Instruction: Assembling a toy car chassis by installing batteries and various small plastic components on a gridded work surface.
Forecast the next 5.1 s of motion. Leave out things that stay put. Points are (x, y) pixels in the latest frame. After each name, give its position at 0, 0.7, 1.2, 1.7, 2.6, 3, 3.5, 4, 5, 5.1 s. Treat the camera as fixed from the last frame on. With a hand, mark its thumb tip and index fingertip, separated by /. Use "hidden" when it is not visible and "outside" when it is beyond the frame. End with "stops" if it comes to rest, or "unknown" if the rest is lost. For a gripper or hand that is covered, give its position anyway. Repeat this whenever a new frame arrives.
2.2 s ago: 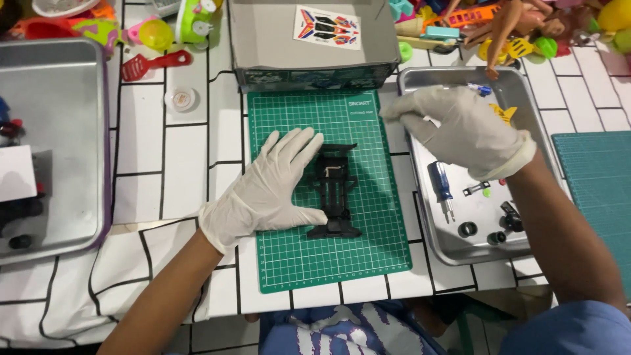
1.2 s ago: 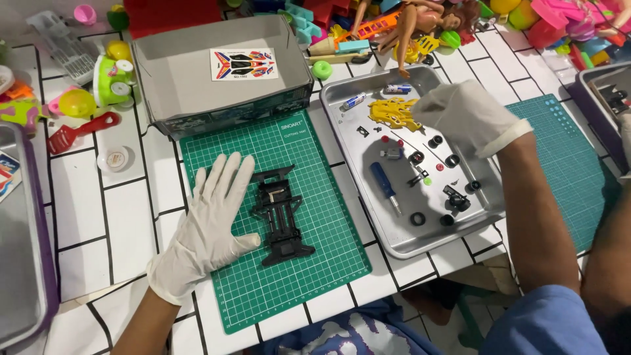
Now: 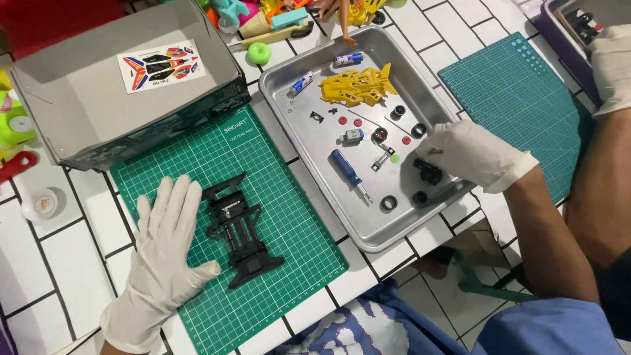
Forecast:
left hand: (219, 269)/(196, 187) (219, 264)/(195, 184) (217, 265)/(196, 187) (211, 265)/(196, 184) (204, 269)/(193, 191) (206, 267)/(194, 191) (207, 277)/(177, 194) (228, 293)/(174, 195) (240, 285)/(185, 195) (239, 286)/(184, 196)
right hand: (430, 161)/(420, 154) (417, 154)/(407, 142) (417, 171)/(403, 162) (411, 166)/(403, 160) (369, 171)/(358, 159) (363, 172)/(344, 162) (368, 176)/(340, 164) (261, 200)/(223, 184) (223, 220)/(197, 207) (224, 217)/(198, 207)

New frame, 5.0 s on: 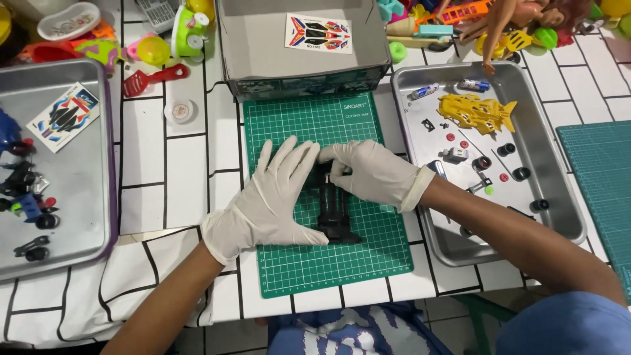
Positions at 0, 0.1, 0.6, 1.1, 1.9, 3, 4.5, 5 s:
left hand: (325, 242)/(313, 146) (325, 242)/(312, 146) (326, 239)/(317, 143) (322, 243)/(312, 141) (330, 241)/(307, 134) (306, 196)/(299, 162) (298, 179)/(309, 174) (290, 165)/(273, 189)
right hand: (336, 179)/(319, 159) (337, 177)/(319, 159) (345, 182)/(316, 153) (352, 177)/(320, 158) (368, 140)/(339, 115) (540, 161)/(560, 163) (476, 158)/(465, 142) unknown

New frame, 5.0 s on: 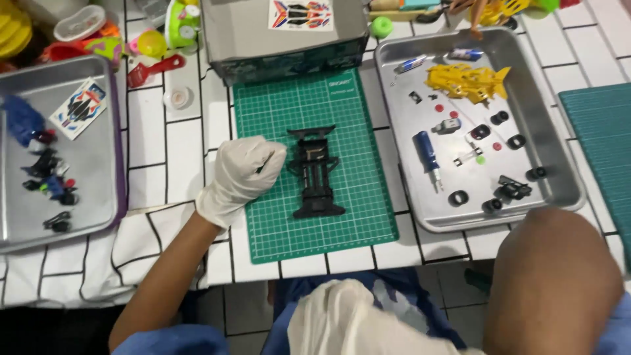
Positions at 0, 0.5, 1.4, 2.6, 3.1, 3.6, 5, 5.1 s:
small silver electric motor: (448, 126) (448, 126) (448, 126) (448, 126) (448, 126) (448, 126) (465, 131) (468, 133)
left hand: (280, 141)/(265, 164) (265, 136)/(252, 162) (279, 152)/(279, 157) unknown

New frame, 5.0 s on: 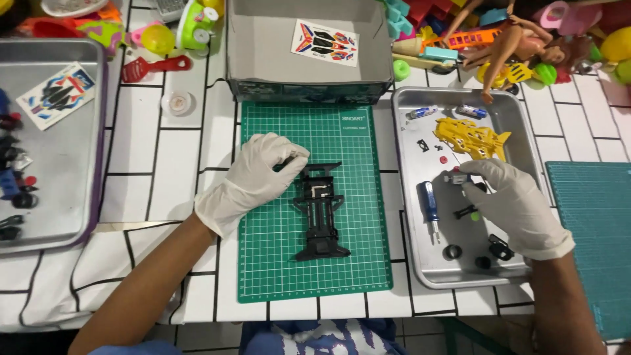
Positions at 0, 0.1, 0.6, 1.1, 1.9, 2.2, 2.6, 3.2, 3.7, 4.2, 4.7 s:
small silver electric motor: (457, 177) (461, 179) (472, 179) (499, 173) (494, 171) (502, 156) (502, 159) (514, 156) (507, 159) (491, 166) (374, 178)
left hand: (303, 160)/(305, 160) (305, 160)/(306, 160) (316, 161)/(310, 162) (316, 160)/(313, 157) (314, 157)/(312, 155) (314, 157)/(312, 155) (315, 158)/(311, 159) (316, 159)/(311, 159) (315, 158)/(312, 157) (314, 169)/(315, 161) (311, 167)/(322, 160)
right hand: (469, 194)/(462, 173) (471, 196)/(462, 175) (464, 192)/(462, 166) (504, 172)/(490, 155) (496, 170)/(486, 154) (504, 157)/(497, 140) (498, 169)/(496, 142) (509, 160)/(508, 137) (509, 163)/(504, 138) (498, 170)/(488, 149) (371, 186)/(365, 164)

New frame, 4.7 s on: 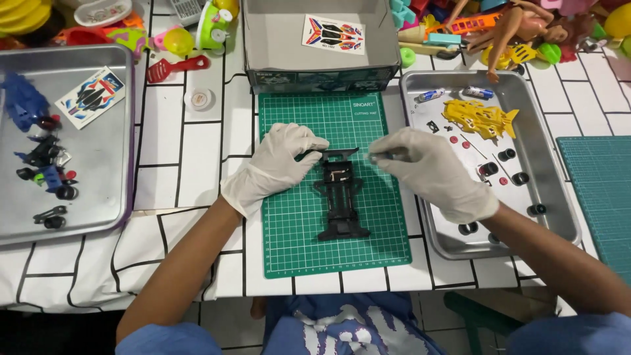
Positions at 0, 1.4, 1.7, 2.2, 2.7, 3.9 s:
small silver electric motor: (381, 157) (323, 173) (324, 172) (326, 172) (335, 172) hidden
left hand: (319, 154)/(329, 147) (319, 159)/(314, 158) (320, 159)/(313, 156) (321, 158)/(312, 158) (322, 157)/(313, 155) (320, 154)/(321, 154)
right hand: (378, 168)/(372, 146) (336, 179)/(327, 176) (339, 180)/(326, 178) (351, 181)/(330, 175) (339, 182)/(329, 163) (346, 177)/(312, 140)

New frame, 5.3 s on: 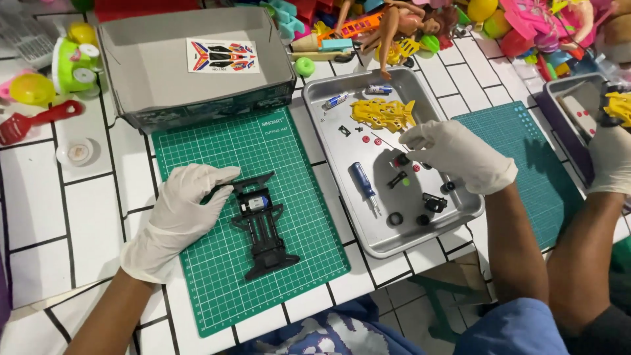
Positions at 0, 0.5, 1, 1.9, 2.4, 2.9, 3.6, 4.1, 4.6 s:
flat black plastic bracket: (397, 178) (397, 178) (397, 178) (392, 168) (410, 147) (378, 175) stops
chunky black plastic motor cover: (434, 202) (434, 202) (434, 202) (434, 202) (434, 202) (434, 202) (417, 189) (424, 194) (426, 199)
black wheel on metal axle: (401, 160) (412, 140) (408, 155) (408, 155) (408, 155) (408, 155) (408, 155) (408, 155) hidden
left hand: (231, 189)/(239, 174) (232, 191)/(240, 177) (228, 196)/(236, 179) (238, 190)/(236, 184) (235, 194)/(239, 180) (233, 193)/(238, 176) (233, 194)/(237, 177) (229, 195)/(233, 182) (239, 194)/(239, 189)
right hand: (403, 161)/(400, 140) (409, 149)/(402, 131) (436, 162)/(427, 150) (401, 178)/(387, 152) (418, 165)/(404, 131) (448, 184)/(433, 172) (427, 204)/(415, 190) (425, 206)/(424, 192) (399, 181)/(404, 173)

